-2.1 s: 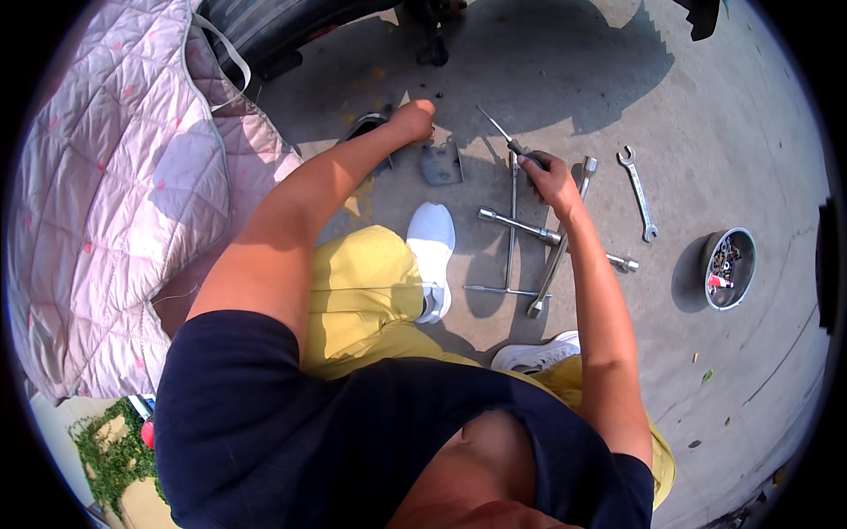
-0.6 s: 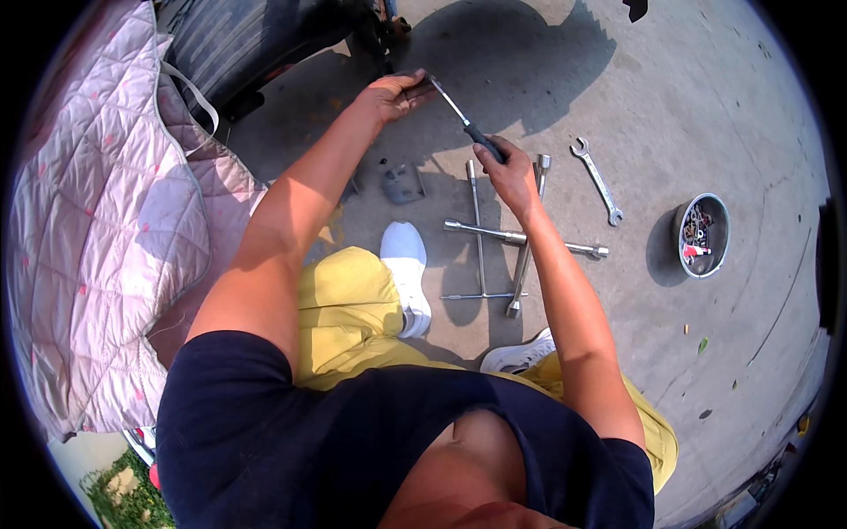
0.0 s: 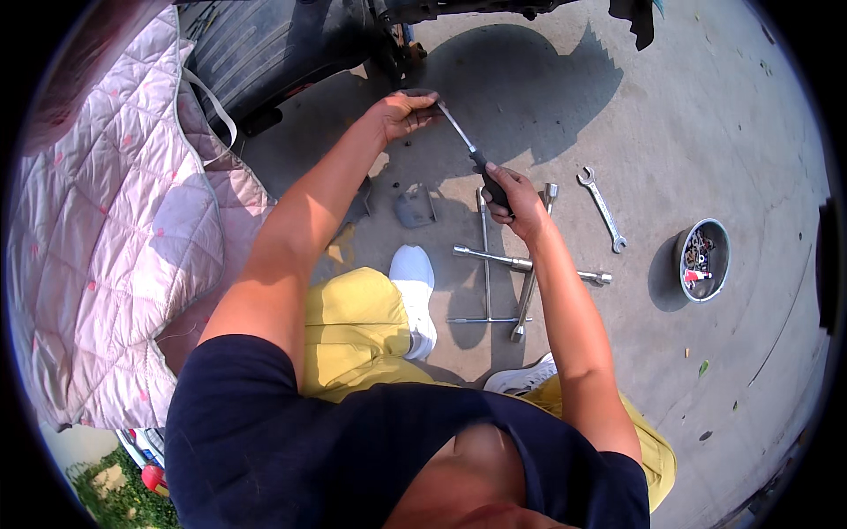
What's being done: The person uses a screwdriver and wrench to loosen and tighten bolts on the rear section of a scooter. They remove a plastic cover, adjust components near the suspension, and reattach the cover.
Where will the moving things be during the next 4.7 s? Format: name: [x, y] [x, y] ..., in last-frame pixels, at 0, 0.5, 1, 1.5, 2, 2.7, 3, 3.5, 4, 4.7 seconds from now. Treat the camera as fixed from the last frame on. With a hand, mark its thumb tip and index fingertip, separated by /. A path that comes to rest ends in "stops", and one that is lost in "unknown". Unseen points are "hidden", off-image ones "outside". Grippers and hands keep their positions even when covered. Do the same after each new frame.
black-handled screwdriver: [476, 156] [453, 102] [440, 87] [438, 87] [441, 95] [443, 103] [449, 89] [445, 89] [441, 80] [434, 81]
small dark screw: [438, 99] [428, 37] [419, 34] [419, 31] hidden hidden hidden hidden hidden hidden
left hand: [433, 93]/[436, 94] [400, 29]/[411, 33] [390, 13]/[404, 20] [397, 16]/[406, 21] [375, 2]/[380, 5] outside/[362, 2] outside/[380, 7] outside/[373, 3] outside/[378, 1] [367, 1]/[382, 1]
right hand: [489, 167]/[479, 173] [456, 117]/[451, 119] [441, 102]/[443, 122] [439, 101]/[439, 119] [447, 111]/[450, 109] [448, 122]/[448, 118] [452, 108]/[449, 109] [451, 108]/[450, 108] [443, 96]/[444, 103] [435, 101]/[440, 107]

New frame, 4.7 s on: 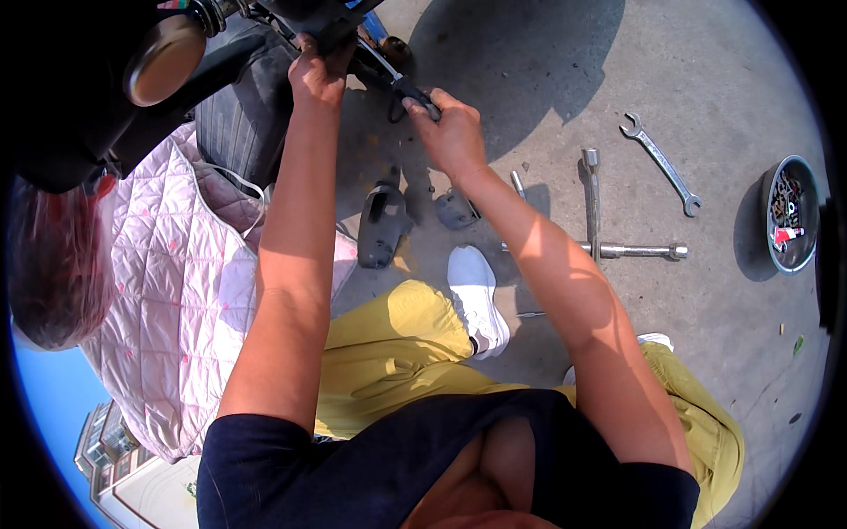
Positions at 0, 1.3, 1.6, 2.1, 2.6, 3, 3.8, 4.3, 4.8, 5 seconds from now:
black-handled screwdriver: [401, 83] [403, 83] [409, 76] [399, 86] [401, 95] [419, 87] [424, 83] [427, 81] [425, 83] [434, 76]
left hand: [300, 35]/[319, 23] [307, 36]/[334, 23] [310, 33]/[338, 23] [308, 35]/[335, 25] [335, 41]/[358, 33] [394, 56]/[405, 59] [410, 55]/[421, 61] [336, 26]/[354, 18] [335, 19]/[362, 17] [340, 16]/[363, 15]
right hand: [411, 106]/[423, 106] [409, 102]/[422, 99] [418, 102]/[436, 89] [406, 102]/[414, 112] [414, 95]/[400, 115] [442, 110]/[442, 109] [466, 115]/[456, 128] [469, 107]/[462, 115] [466, 109]/[455, 121] [489, 104]/[468, 114]

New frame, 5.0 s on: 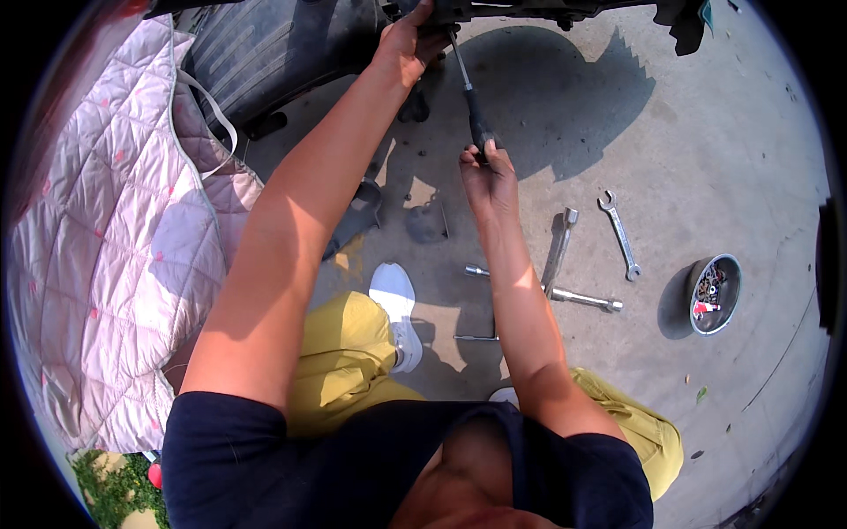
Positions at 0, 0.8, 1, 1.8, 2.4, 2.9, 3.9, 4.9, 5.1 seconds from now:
black-handled screwdriver: [471, 98] [475, 100] [477, 97] [479, 96] [470, 98] [453, 98] stops
left hand: [422, 1]/[438, 13] [475, 69]/[482, 75] [474, 62]/[481, 69] [462, 37]/[468, 40] [408, 1]/[420, 11] outside outside outside/[412, 3] [390, 0]/[411, 5]
right hand: [506, 142]/[485, 143] [501, 140]/[478, 140] [512, 140]/[491, 138] [513, 133]/[489, 130] [480, 126]/[483, 124] [443, 142]/[469, 122] [427, 136]/[456, 118] [464, 124]/[455, 126] [481, 124]/[467, 127]

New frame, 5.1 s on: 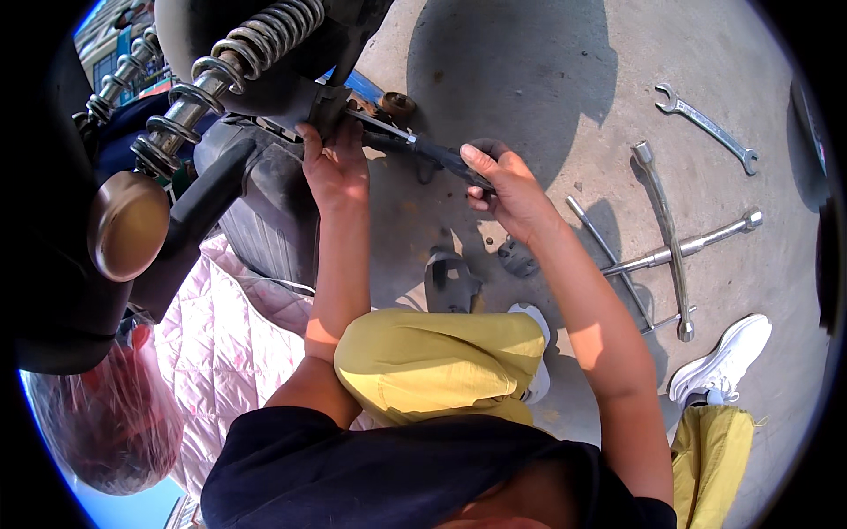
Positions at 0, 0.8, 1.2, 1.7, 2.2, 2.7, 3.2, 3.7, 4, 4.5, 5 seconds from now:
black-handled screwdriver: [422, 145] [433, 139] [438, 136] [443, 134] [438, 131] [436, 132] [435, 139] [431, 143] [429, 145] [437, 132] [438, 130]
left hand: [296, 127]/[318, 106] [305, 125]/[325, 105] [311, 121]/[329, 106] [322, 106]/[340, 93] [320, 103]/[339, 92] [322, 103]/[337, 93] [319, 102]/[337, 90] [319, 102]/[336, 92] [318, 102]/[338, 90] [320, 104]/[341, 92] [446, 130]/[436, 127]
right hand: [467, 149]/[465, 156] [492, 149]/[489, 153] [493, 150]/[487, 153] [485, 155]/[476, 159] [495, 138]/[481, 151] [480, 167]/[478, 143] [473, 177]/[474, 154] [469, 182]/[470, 154] [465, 185]/[468, 156] [488, 151]/[478, 157] [498, 146]/[482, 159]

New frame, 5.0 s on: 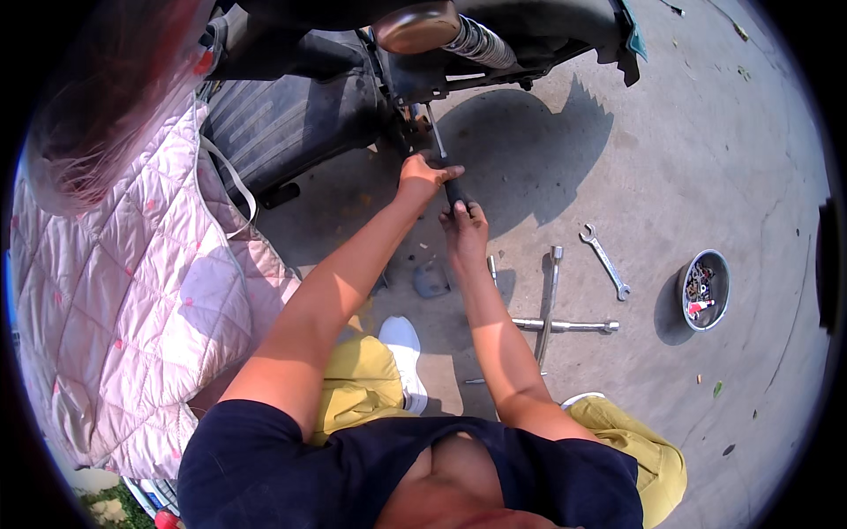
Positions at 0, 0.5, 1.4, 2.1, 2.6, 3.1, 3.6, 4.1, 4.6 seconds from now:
left hand: [451, 166]/[444, 160] [463, 164]/[452, 169] [454, 161]/[453, 167] [456, 162]/[451, 164] [458, 160]/[451, 165] [458, 158]/[456, 158] [450, 156]/[451, 156] [454, 159]/[462, 152] [453, 163]/[444, 164]
right hand: [475, 198]/[457, 199] [478, 187]/[456, 198] [465, 185]/[455, 205] [460, 182]/[444, 198] [459, 175]/[436, 193] [461, 169]/[442, 189] [457, 169]/[435, 189] [450, 176]/[459, 177] [442, 183]/[443, 184]

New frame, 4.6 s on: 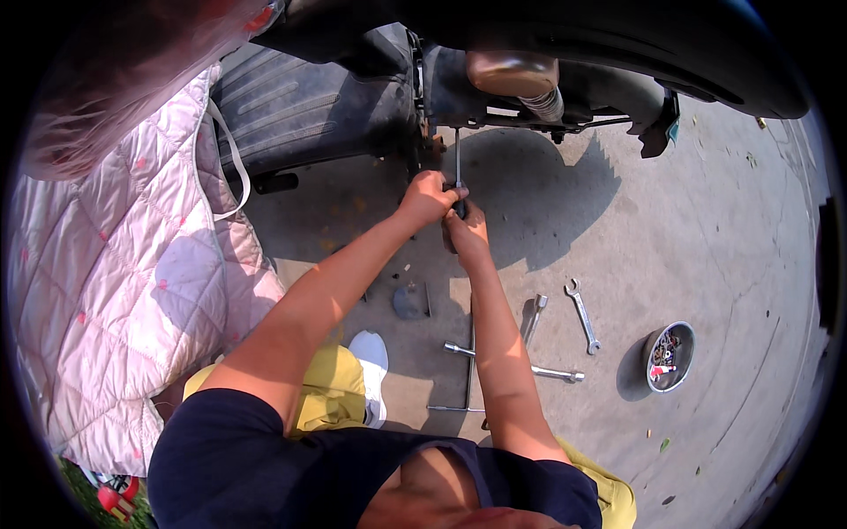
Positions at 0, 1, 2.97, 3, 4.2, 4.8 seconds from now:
black-handled screwdriver: [458, 185] [511, 282] [654, 128] [654, 128] [662, 136] [666, 132]
left hand: [462, 194]/[452, 191] [472, 452]/[514, 453] [545, 126]/[539, 123] [545, 126]/[539, 122] [553, 129]/[542, 125] [548, 138]/[539, 143]
right hand: [446, 211]/[447, 211] [508, 304]/[516, 304] [623, 121]/[618, 112] [624, 121]/[619, 112] [637, 124]/[635, 115] [635, 121]/[633, 111]

